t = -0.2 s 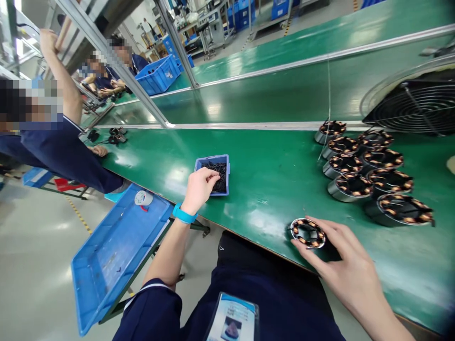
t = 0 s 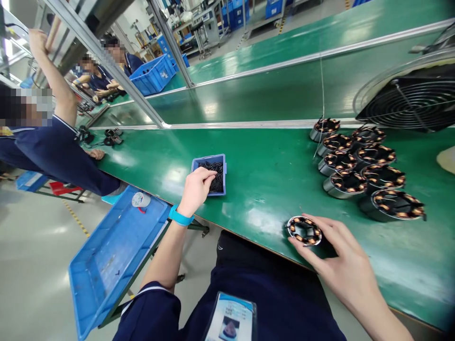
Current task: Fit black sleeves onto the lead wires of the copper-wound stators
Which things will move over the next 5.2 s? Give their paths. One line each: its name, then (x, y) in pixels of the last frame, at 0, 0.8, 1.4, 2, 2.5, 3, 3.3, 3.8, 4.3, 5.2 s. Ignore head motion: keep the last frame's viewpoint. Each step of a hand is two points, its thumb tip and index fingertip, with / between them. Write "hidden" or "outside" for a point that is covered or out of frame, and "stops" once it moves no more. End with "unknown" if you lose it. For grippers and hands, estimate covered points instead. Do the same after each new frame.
small black sleeve: hidden (279, 217) (287, 223) (286, 226) (286, 225) (286, 226) (286, 226) (286, 225) (287, 226) hidden
small black sleeve: hidden hidden hidden (286, 206) (294, 212) (296, 213) (297, 214) (295, 213) (290, 211) hidden
left hand: (212, 175)/(217, 175) (273, 217)/(277, 211) (283, 226)/(289, 216) (282, 205)/(281, 191) (290, 209)/(291, 197) (295, 216)/(303, 199) (297, 215)/(306, 199) (292, 215)/(301, 194) (310, 197)/(317, 181) (317, 215)/(328, 206)

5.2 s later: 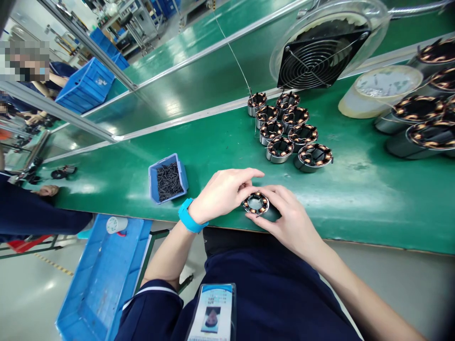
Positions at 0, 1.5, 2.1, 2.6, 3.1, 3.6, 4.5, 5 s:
copper-wound stator: (256, 205) (258, 200) (259, 200) (259, 198) (286, 166) (290, 170) stops
copper-wound stator: (424, 141) (424, 141) (424, 141) (424, 141) (424, 141) (417, 145) (252, 206) (245, 204)
left hand: (257, 189)/(265, 178) (250, 185)/(248, 197) (250, 198)/(253, 210) (260, 211)/(253, 190) (291, 178)/(278, 165) (285, 182)/(270, 170) (240, 199)/(250, 196) (241, 187)/(246, 188)
right hand: (250, 211)/(252, 191) (256, 208)/(252, 186) (257, 207)/(251, 186) (262, 209)/(261, 186) (413, 161)/(434, 139) (413, 153)/(415, 148) (252, 215)/(252, 212) (241, 212)/(242, 212)

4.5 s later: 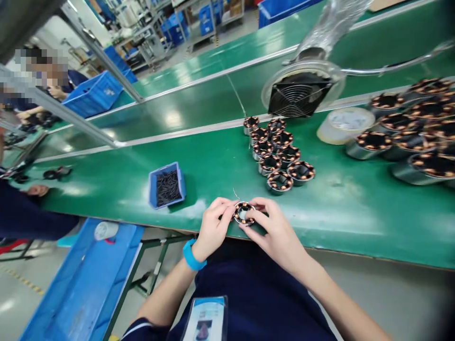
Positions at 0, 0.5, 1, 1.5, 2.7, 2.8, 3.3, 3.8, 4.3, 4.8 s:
left hand: (234, 207)/(243, 205) (236, 196)/(240, 197) (225, 199)/(223, 201) (215, 201)/(215, 201) (175, 188)/(174, 193) (172, 190)/(174, 193) (167, 194)/(172, 192) (171, 187)/(175, 187) (174, 186)/(175, 183) (214, 203)/(217, 200)
right hand: (245, 222)/(245, 219) (235, 219)/(236, 219) stops

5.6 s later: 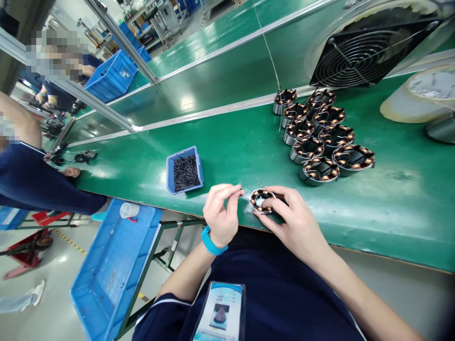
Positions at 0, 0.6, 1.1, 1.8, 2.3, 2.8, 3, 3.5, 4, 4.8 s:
left hand: (237, 193)/(239, 188) (241, 196)/(244, 187) (239, 184)/(239, 178) (225, 182)/(226, 169) (191, 168)/(192, 170) (188, 161)/(189, 161) (234, 169)/(235, 170) (255, 175)/(258, 177) (257, 179)/(261, 182) (254, 178)/(249, 188)

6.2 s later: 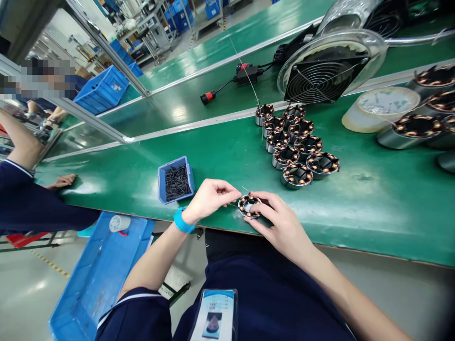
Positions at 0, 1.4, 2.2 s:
copper-wound stator: (250, 207) (250, 207) (237, 145)
left hand: (244, 194)/(240, 198) (240, 198)/(238, 211) (247, 152)/(238, 142)
right hand: (249, 216)/(249, 214) (249, 217)/(251, 215) (264, 211)/(262, 201)

